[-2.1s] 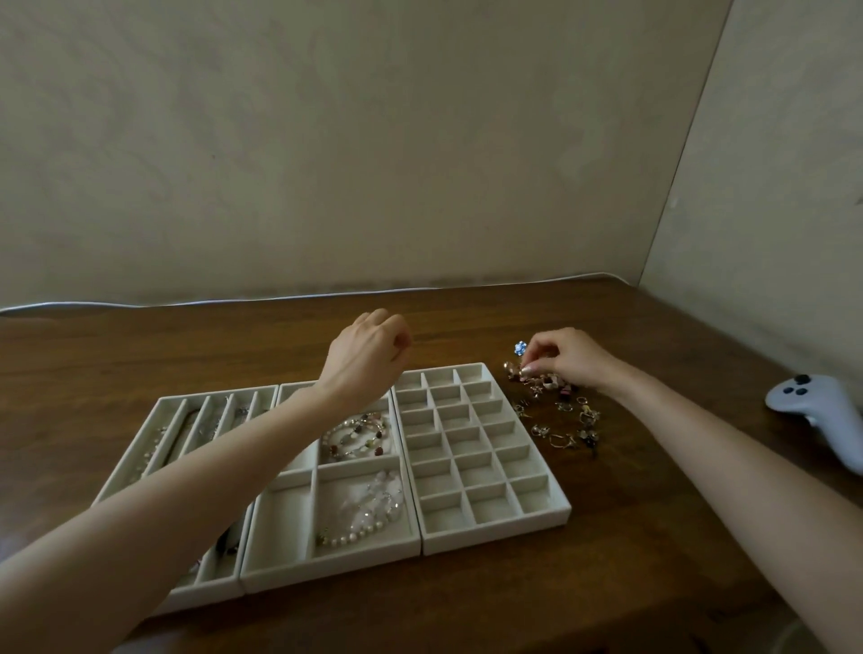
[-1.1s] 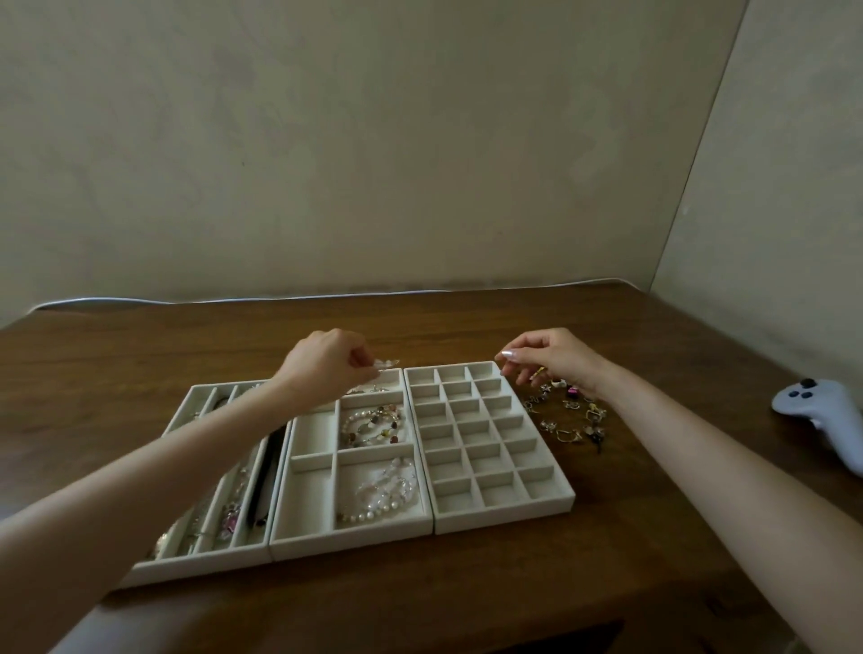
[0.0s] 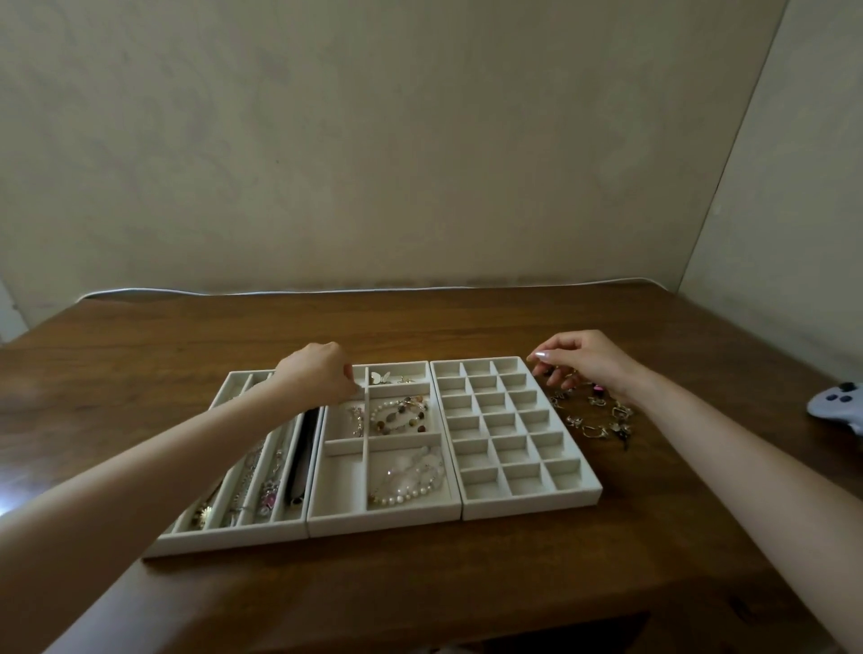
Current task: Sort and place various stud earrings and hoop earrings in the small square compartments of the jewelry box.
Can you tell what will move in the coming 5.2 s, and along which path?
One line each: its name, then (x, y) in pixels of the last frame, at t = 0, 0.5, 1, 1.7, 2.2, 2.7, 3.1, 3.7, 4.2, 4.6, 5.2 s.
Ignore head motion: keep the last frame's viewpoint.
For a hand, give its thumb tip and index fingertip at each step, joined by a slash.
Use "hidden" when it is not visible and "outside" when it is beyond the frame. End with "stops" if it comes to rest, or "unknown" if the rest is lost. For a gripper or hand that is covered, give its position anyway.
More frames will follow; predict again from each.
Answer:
blue flower brooch: (556, 345) (556, 345) (556, 345) (556, 345) (556, 345) (556, 345) (556, 345) (552, 346) (488, 324) (442, 343) (353, 375)
left hand: (355, 382)/(349, 388) (480, 356)/(478, 356) (551, 387)/(550, 372) (537, 393)/(548, 375) (519, 368)/(523, 346) (516, 366)/(522, 345) (516, 366)/(521, 345) (519, 349)/(519, 335) (491, 345)/(482, 320) (445, 354)/(442, 338) (358, 379)/(349, 367)
right hand: (542, 358)/(531, 361) (566, 359)/(557, 361) (618, 371)/(608, 366) (567, 370)/(559, 361) (559, 395)/(558, 386) (543, 391)/(536, 379) (575, 385)/(571, 373) (545, 338)/(545, 331) (490, 331)/(488, 308) (459, 343)/(456, 332) (521, 338)/(511, 338)

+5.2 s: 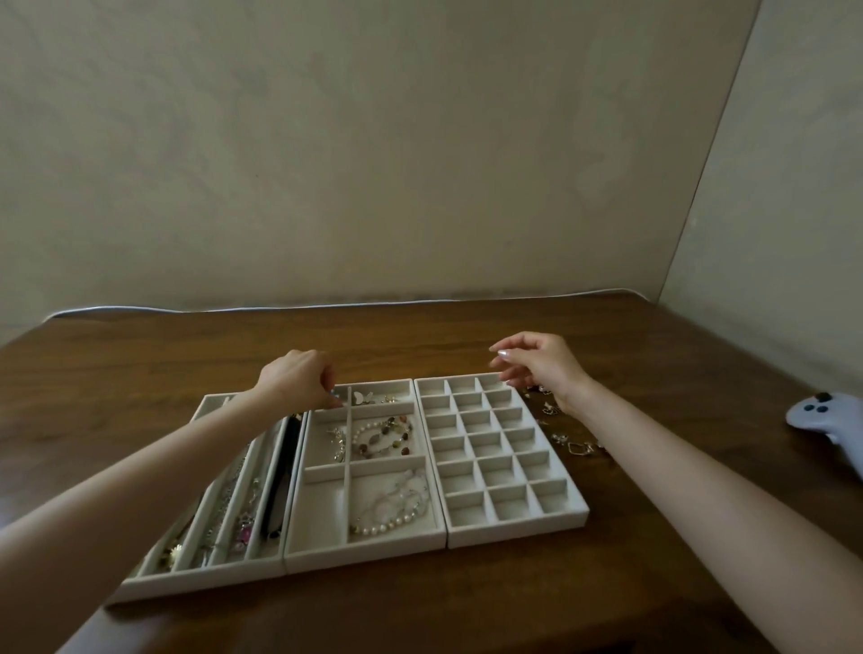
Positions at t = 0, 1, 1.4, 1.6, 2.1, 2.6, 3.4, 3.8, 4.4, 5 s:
gold pendant with round white face: hidden hidden hidden hidden hidden hidden hidden hidden (535, 369) (521, 342)
left hand: (340, 399)/(331, 387) (385, 359)/(382, 369) (519, 382)/(515, 371) (522, 388)/(521, 374) (537, 386)/(538, 380) (498, 373)/(522, 381) (525, 376)/(549, 384) (529, 368)/(544, 374) (535, 377)/(527, 364) (501, 344)/(502, 336)
right hand: (505, 354)/(495, 354) (595, 369)/(586, 363) (586, 377)/(580, 374) (593, 372)/(585, 370) (587, 393)/(581, 386) (600, 384)/(591, 384) (592, 382)/(567, 373) (597, 370)/(573, 373) (577, 362)/(563, 363) (521, 340)/(519, 339)

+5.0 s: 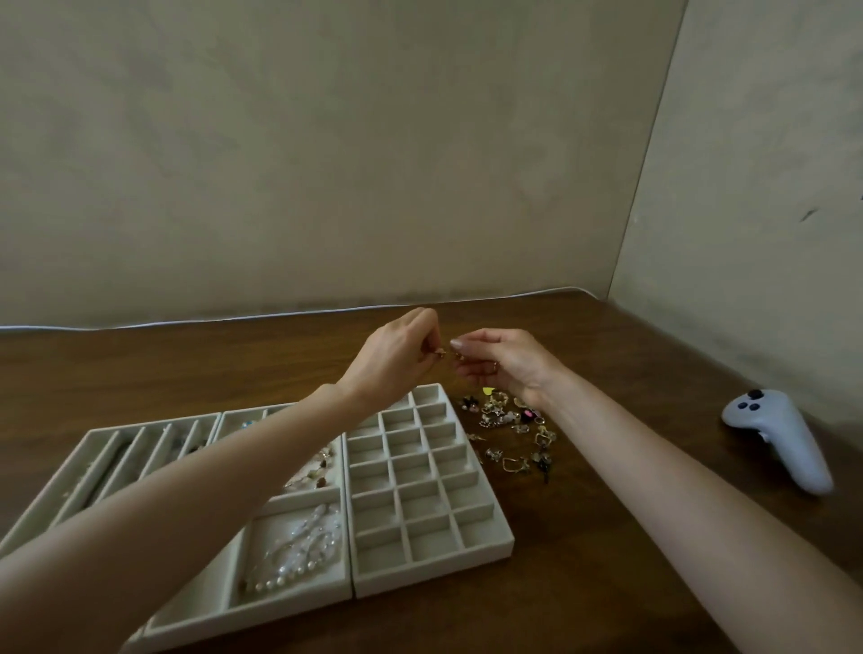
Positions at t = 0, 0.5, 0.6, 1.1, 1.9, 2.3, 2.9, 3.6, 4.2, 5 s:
gold pendant with round white face: (448, 353) (345, 401) (310, 440) (205, 575) (212, 580) stops
yellow earrings: (487, 391) (487, 391) (487, 391) (487, 391) (482, 389) (480, 388) (440, 371) (419, 392) stops
left hand: (431, 355)/(430, 346) (292, 361)/(307, 347) (275, 371)/(286, 358) (212, 406)/(220, 401) (351, 392)/(354, 389) (436, 371)/(439, 369) (446, 377)/(440, 365) (433, 381)/(432, 380) (421, 362)/(424, 360) (435, 377)/(429, 374)
right hand: (450, 350)/(450, 349) (370, 392)/(358, 373) (327, 418)/(318, 396) (213, 539)/(202, 502) (416, 373)/(415, 369) (476, 382)/(481, 378) (445, 369)/(449, 368) (481, 385)/(484, 378) (481, 373)/(486, 371) (498, 400)/(494, 393)

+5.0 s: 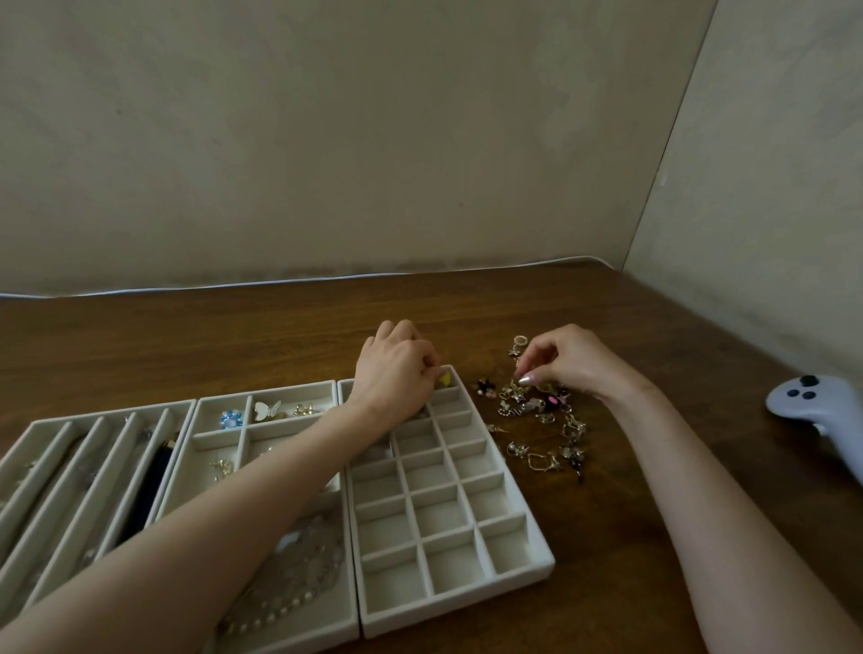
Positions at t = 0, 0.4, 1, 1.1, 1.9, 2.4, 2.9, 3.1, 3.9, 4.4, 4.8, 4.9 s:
small ornate gold earring: hidden (520, 382) (471, 358) (463, 352) (409, 386) stops
small ornate gold earring: hidden hidden hidden hidden (519, 368) (506, 341) (453, 359) (448, 367) (393, 388) hidden hidden hidden
left hand: (448, 357)/(439, 353) (445, 359)/(443, 344) (471, 359)/(459, 353) (464, 352)/(451, 346) (414, 385)/(406, 378) (411, 379)/(416, 378) (452, 362)/(448, 348) (449, 371)/(444, 359) (405, 380)/(403, 376) (435, 349)/(432, 345) (437, 342)/(438, 338) (438, 341)/(440, 338)
right hand: (518, 383)/(513, 376) (517, 381)/(514, 378) (489, 350)/(484, 342) (512, 344)/(506, 338) (518, 367)/(518, 360) (510, 347)/(508, 341) (460, 363)/(456, 359) (454, 367)/(450, 363) (519, 328)/(515, 327) (533, 348)/(546, 349) (527, 360)/(533, 363) (526, 362)/(534, 363)

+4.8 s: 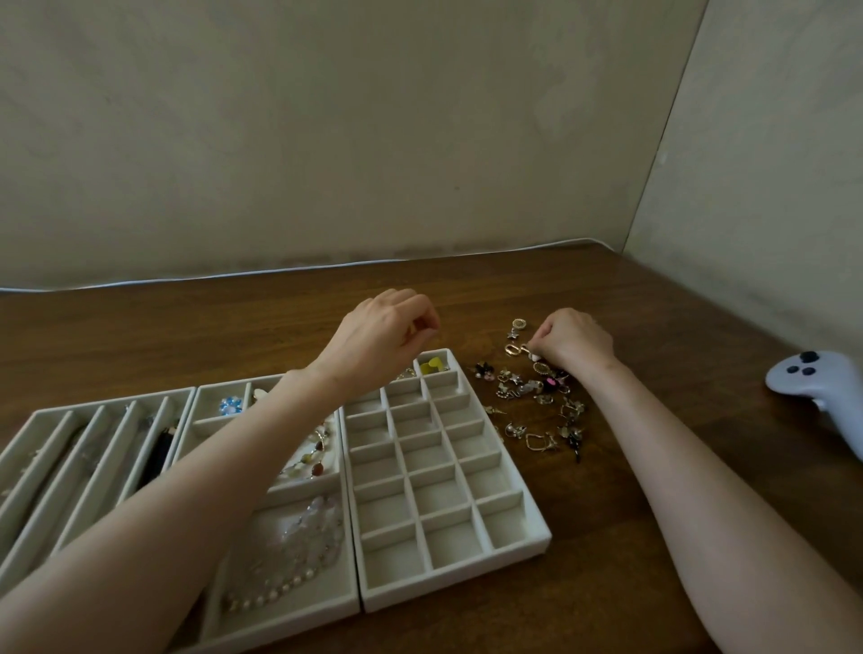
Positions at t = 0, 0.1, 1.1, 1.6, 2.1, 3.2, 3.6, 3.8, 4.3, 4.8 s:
gold hoop earring: (527, 347) (526, 348) (412, 332) (359, 374) hidden hidden hidden hidden hidden hidden
gold hoop earring: (512, 349) (512, 349) (512, 349) (503, 347) (483, 326) (417, 345) (425, 345) (426, 350) (395, 344) (360, 378)
left hand: (434, 325)/(435, 322) (435, 325)/(436, 322) (415, 320)/(418, 319) (367, 362)/(371, 364) (375, 326)/(370, 326) (413, 341)/(405, 332) (422, 351)/(421, 329) (427, 356)/(421, 331) (403, 335)/(400, 329) (363, 371)/(363, 369)
right hand: (525, 343)/(532, 346) (524, 345)/(533, 346) (502, 338)/(506, 333) (504, 346)/(507, 340) (486, 330)/(490, 321) (433, 366)/(426, 343) (429, 354)/(435, 341) (428, 358)/(439, 344) (440, 334)/(440, 330) (492, 302)/(489, 304)

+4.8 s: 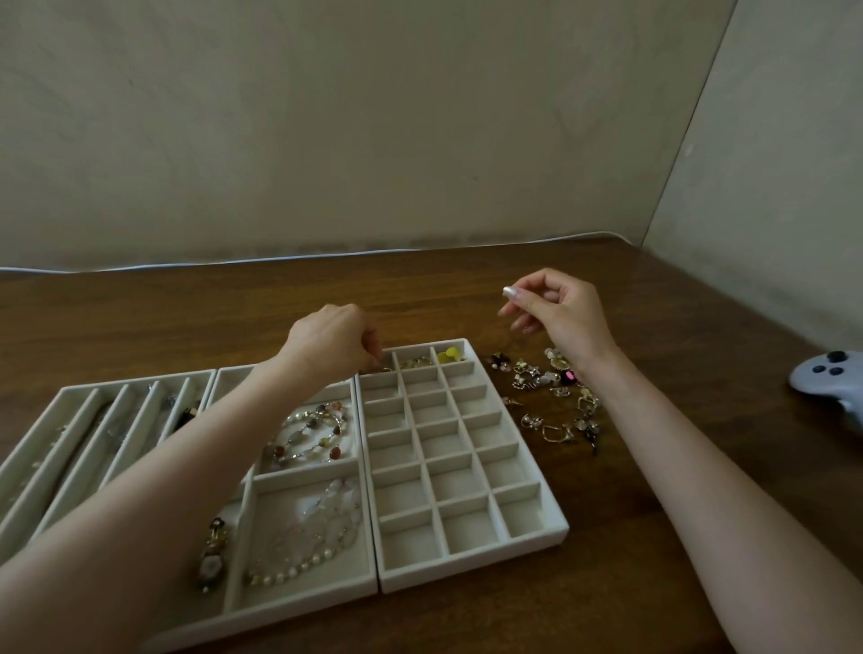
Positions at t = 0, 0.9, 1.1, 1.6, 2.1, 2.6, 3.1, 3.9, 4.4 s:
round gold-rimmed earring: hidden (537, 315) (537, 315) (541, 320) (540, 279) (472, 345) (467, 374) (464, 376) hidden
round gold-rimmed earring: hidden (559, 364) (559, 364) (559, 364) (559, 364) (554, 362) (547, 355) (487, 335) (454, 377)
left hand: (379, 358)/(380, 356) (479, 347)/(478, 341) (511, 338)/(507, 333) (546, 323)/(542, 305) (543, 276)/(536, 268) (477, 352)/(480, 345) (475, 371)/(473, 363) (458, 327)/(449, 328) (426, 326)/(429, 324)
right hand: (511, 292)/(508, 294) (563, 323)/(556, 319) (564, 328)/(554, 326) (563, 316)/(552, 315) (559, 314)/(554, 312) (548, 364)/(547, 355) (540, 354)/(540, 353) (494, 331)/(483, 329) (455, 372)/(444, 367)

